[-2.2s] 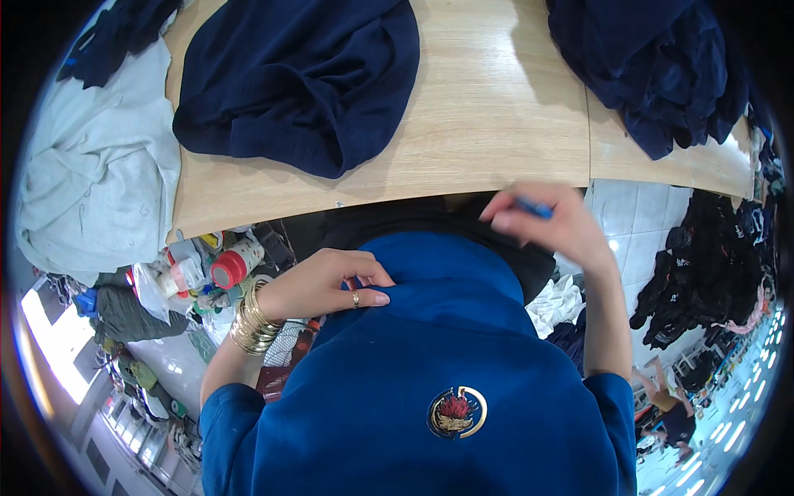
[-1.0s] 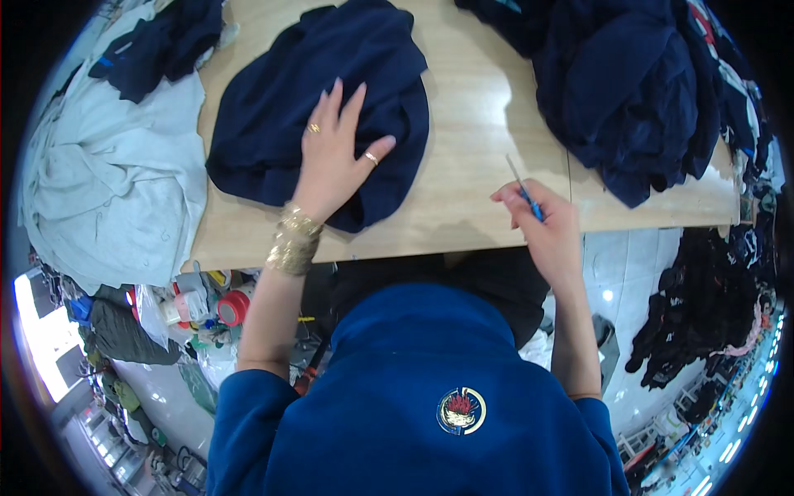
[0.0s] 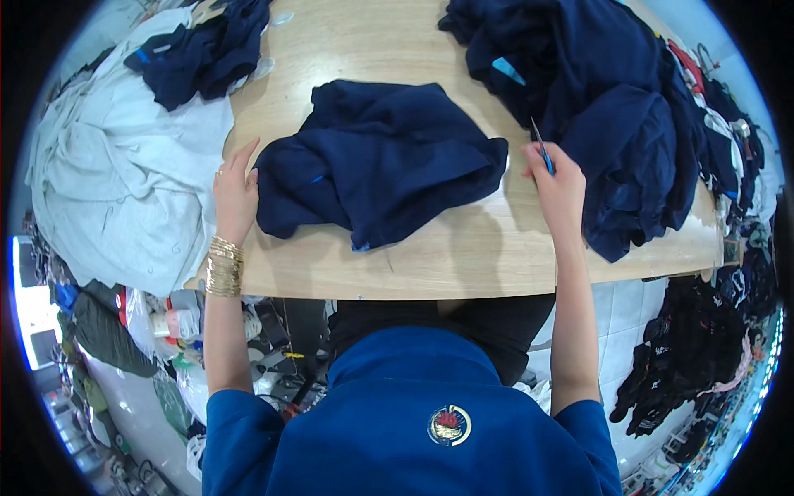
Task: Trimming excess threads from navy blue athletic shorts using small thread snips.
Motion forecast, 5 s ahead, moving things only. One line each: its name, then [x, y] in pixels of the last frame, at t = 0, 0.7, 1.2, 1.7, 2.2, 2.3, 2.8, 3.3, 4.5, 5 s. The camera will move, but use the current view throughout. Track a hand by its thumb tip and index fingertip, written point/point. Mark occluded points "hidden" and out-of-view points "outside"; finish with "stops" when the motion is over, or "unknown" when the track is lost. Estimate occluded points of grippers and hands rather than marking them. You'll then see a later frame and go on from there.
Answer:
navy blue athletic shorts: [378, 161] [368, 160] stops
blue-handled thread snips: [543, 151] [470, 217] [415, 222] [434, 183] [423, 221] [425, 221] [409, 207] [421, 225] [418, 234] [415, 243]
left hand: [252, 172]/[256, 140] [362, 223]/[359, 218] [381, 241]/[387, 229] [380, 233]/[364, 207] [379, 235]/[362, 209] [378, 235]/[364, 209] [379, 228]/[379, 216] [365, 216]/[369, 217] [375, 220]/[375, 222] [376, 229]/[379, 230]
right hand: [530, 150]/[531, 153] [450, 217]/[453, 212] [389, 217]/[395, 208] [400, 197]/[401, 203] [397, 224]/[402, 216] [396, 221]/[403, 217] [384, 218]/[395, 210] [407, 236]/[427, 224] [407, 242]/[421, 240] [406, 248]/[418, 249]

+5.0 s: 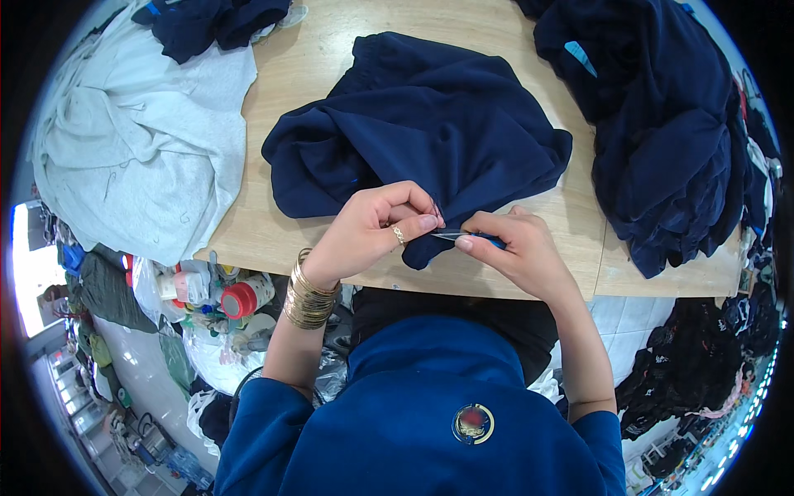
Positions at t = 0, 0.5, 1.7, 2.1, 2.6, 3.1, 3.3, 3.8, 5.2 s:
navy blue athletic shorts: [414, 130] [414, 130] [418, 130] [418, 132] [419, 130] [416, 141] [419, 138] [427, 143] [439, 144]
blue-handled thread snips: [469, 238] [469, 239] [482, 247] [481, 249] [484, 248] [516, 243] [466, 245] [507, 296] [535, 252]
left hand: [428, 219]/[430, 219] [436, 224]/[434, 223] [426, 208]/[429, 206] [427, 209]/[431, 207] [425, 207]/[430, 205] [321, 318]/[315, 318] [392, 299]/[407, 300] [452, 233]/[466, 213] [466, 255]/[463, 217]
right hand: [459, 244]/[469, 243] [460, 248]/[474, 243] [465, 260]/[491, 238] [464, 258]/[491, 242] [473, 254]/[495, 239] [492, 248]/[495, 222] [468, 247]/[462, 232] [507, 275]/[505, 263] [510, 261]/[535, 238]

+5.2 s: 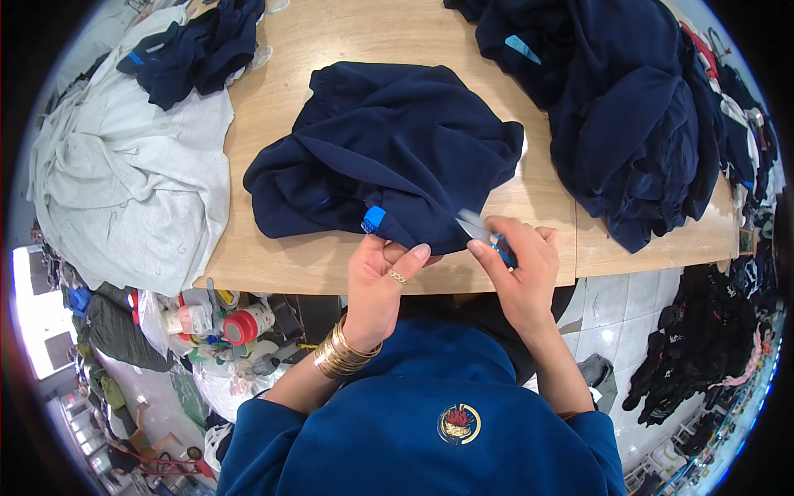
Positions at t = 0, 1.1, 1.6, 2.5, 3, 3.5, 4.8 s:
navy blue athletic shorts: [387, 155] [380, 151] [386, 152] [396, 160] [408, 166] [403, 171] [378, 173]
blue-handled thread snips: [489, 238] [456, 221] [512, 209] [528, 211] [556, 215] [559, 213] [520, 213]
left hand: [421, 250]/[415, 216] [366, 205]/[376, 203] [387, 186]/[409, 182] [431, 214]/[439, 165] [456, 192]/[458, 201] [404, 173]/[403, 193] [446, 214]/[454, 193]
right hand: [464, 250]/[487, 225] [432, 237]/[430, 215] [479, 208]/[467, 204] [494, 216]/[495, 215] [514, 230]/[508, 216] [529, 233]/[520, 222] [478, 205]/[483, 182]

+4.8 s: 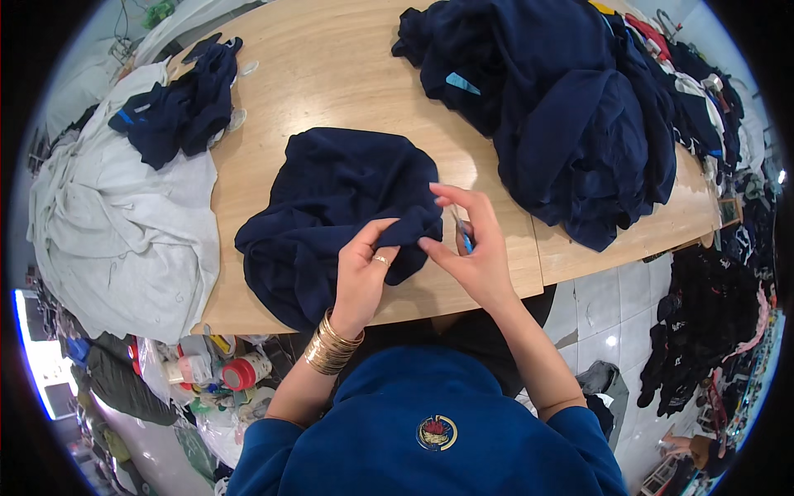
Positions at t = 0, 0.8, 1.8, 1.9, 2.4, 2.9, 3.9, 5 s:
navy blue athletic shorts: [341, 217] [347, 237] [352, 238] [349, 240] [344, 240] [344, 242] [341, 244] [342, 236]
blue-handled thread snips: [463, 232] [487, 220] [475, 211] [471, 219] [437, 213] [449, 217] [468, 237] [464, 284]
left hand: [401, 244]/[407, 225] [347, 252]/[355, 262] [290, 226]/[299, 203] [293, 234]/[293, 214] [337, 230]/[330, 213] [326, 234]/[311, 229] [318, 258]/[322, 252] [419, 262]/[424, 269]
right hand: [424, 232]/[425, 211] [457, 235]/[466, 226] [452, 229]/[459, 216] [448, 237]/[454, 220] [434, 218]/[440, 208] [419, 232]/[421, 213] [438, 259]/[434, 257] [453, 294]/[470, 272]

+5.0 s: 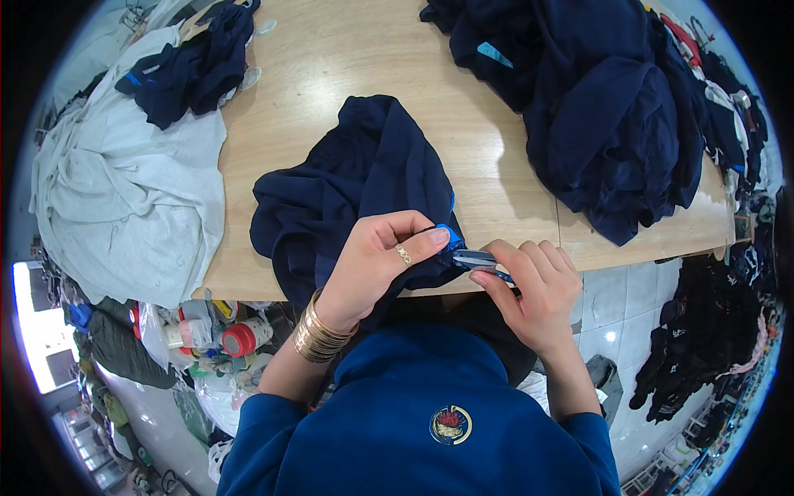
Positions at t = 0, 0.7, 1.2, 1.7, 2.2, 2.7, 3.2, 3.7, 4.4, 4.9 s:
navy blue athletic shorts: [357, 202] [359, 201] [359, 207] [371, 214] [399, 90] [386, 175] [391, 171] [387, 213] [362, 185] [281, 132]
blue-handled thread snips: [486, 264] [484, 263] [527, 236] [476, 212] [615, 200] [563, 232] [559, 215] stops
left hand: [442, 236]/[445, 245] [449, 235]/[454, 243] [445, 296]/[448, 282] [357, 119]/[357, 122] [226, 140]/[230, 129] [283, 218]/[284, 207] [301, 190]/[307, 186] [370, 376]/[389, 348] [224, 160]/[222, 132] [277, 153]/[277, 124]
right hand: [472, 274]/[493, 252] [471, 272]/[493, 251] [495, 243]/[516, 220] [470, 215]/[481, 206] [595, 197]/[601, 189] [556, 230]/[562, 216] [460, 216]/[451, 194] [276, 171]/[266, 166] [228, 131]/[240, 102] [233, 87]/[237, 12]

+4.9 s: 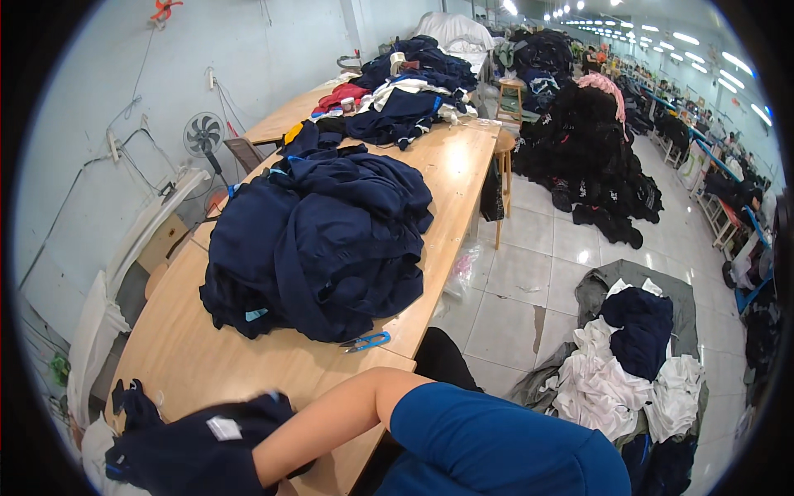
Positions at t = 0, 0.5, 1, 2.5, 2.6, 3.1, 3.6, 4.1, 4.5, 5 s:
navy blue athletic shorts: [205, 453] [299, 453] [278, 447] [229, 440] [235, 428] [228, 414] [174, 400] [184, 398] [241, 410] [261, 424]
left hand: [230, 466]/[216, 453] [224, 473]/[220, 464] [195, 487]/[174, 469] [199, 457]/[196, 448] [208, 448]/[197, 439] [173, 480]/[165, 483] [137, 484]/[130, 478] [106, 449]/[98, 440] outside [301, 472]/[294, 467]
right hand: [175, 447]/[154, 425] [275, 396]/[271, 396] [220, 462]/[201, 432] [212, 424]/[200, 411] [215, 396]/[197, 384] [235, 276]/[221, 288] [198, 271]/[175, 279] [169, 245]/[155, 248] [336, 380]/[309, 367] [347, 391]/[329, 382]

